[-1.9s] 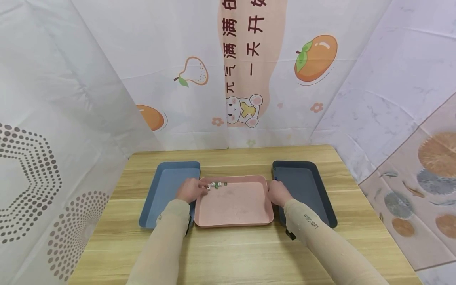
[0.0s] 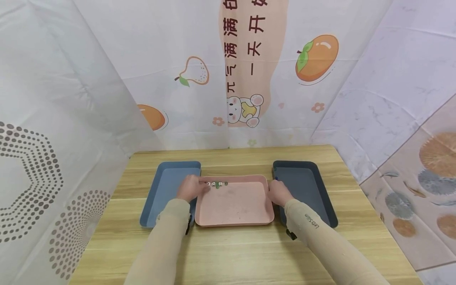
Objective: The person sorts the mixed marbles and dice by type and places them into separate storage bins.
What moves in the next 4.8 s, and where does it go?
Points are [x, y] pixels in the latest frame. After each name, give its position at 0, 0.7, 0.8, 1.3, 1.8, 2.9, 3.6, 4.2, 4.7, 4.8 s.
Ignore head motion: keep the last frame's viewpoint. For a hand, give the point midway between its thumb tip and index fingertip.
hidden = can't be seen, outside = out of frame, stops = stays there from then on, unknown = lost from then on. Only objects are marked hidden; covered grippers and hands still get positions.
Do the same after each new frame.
row of white dice: [207, 184] [190, 184] stops
left hand: [206, 187] [188, 185] [186, 186] [180, 191] [180, 194] [180, 192] [188, 194] [194, 207] stops

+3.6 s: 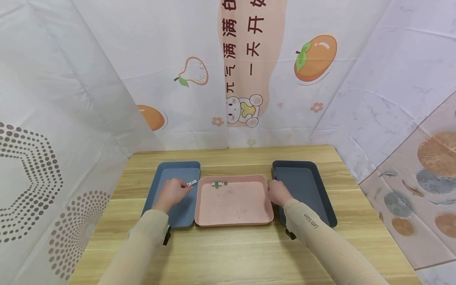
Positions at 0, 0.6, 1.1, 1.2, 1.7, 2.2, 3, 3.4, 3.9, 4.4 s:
left hand: [187, 194] [193, 207] [193, 206] [193, 206] [192, 207] [191, 206] [193, 203] stops
right hand: [267, 197] [267, 197] [267, 196] [267, 196] [268, 194] [261, 183] [241, 184] [234, 184] [228, 184] [223, 186]

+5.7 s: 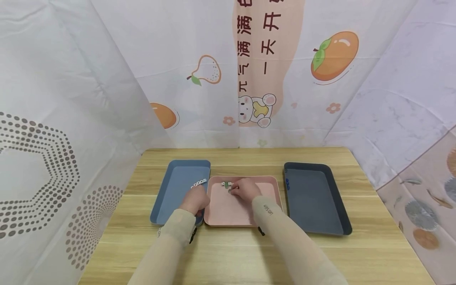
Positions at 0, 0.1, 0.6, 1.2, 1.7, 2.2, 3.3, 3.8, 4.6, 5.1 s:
green glass marble: [230, 190] [228, 190] [219, 190] [215, 184] hidden hidden [212, 223] [230, 223] [235, 222] [234, 222]
right hand: [228, 194] [226, 195] [220, 196] [216, 192] [213, 192] [211, 194] [210, 213] [220, 222] [233, 224] [233, 226]

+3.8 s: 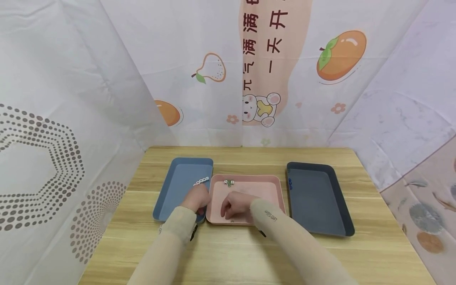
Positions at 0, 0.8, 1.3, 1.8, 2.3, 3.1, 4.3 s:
green glass marble: [232, 221] [237, 220] [237, 221] [235, 219] [235, 211] [243, 196] [293, 180]
right hand: [222, 220] [235, 222] [235, 225] [233, 221] [233, 212] [241, 196] [293, 180]

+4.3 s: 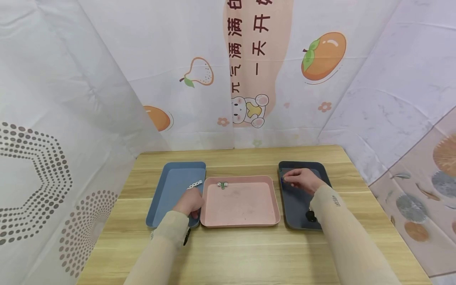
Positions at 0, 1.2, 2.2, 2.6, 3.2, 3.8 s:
green glass marble: [284, 179] [291, 189] hidden hidden [281, 169] [281, 169]
right hand: [284, 179] [289, 185] [287, 180] [272, 172] [244, 176] [231, 180]

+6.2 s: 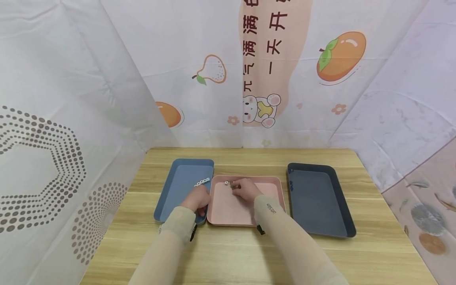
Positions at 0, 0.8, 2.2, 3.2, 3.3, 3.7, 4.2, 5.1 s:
green glass marble: [232, 187] [243, 190] [273, 172] [292, 173] [293, 174] [297, 178] [300, 183] [296, 183]
right hand: [229, 192] [240, 193] [272, 173] [292, 175] [293, 176] [297, 179] [300, 185] [305, 184]

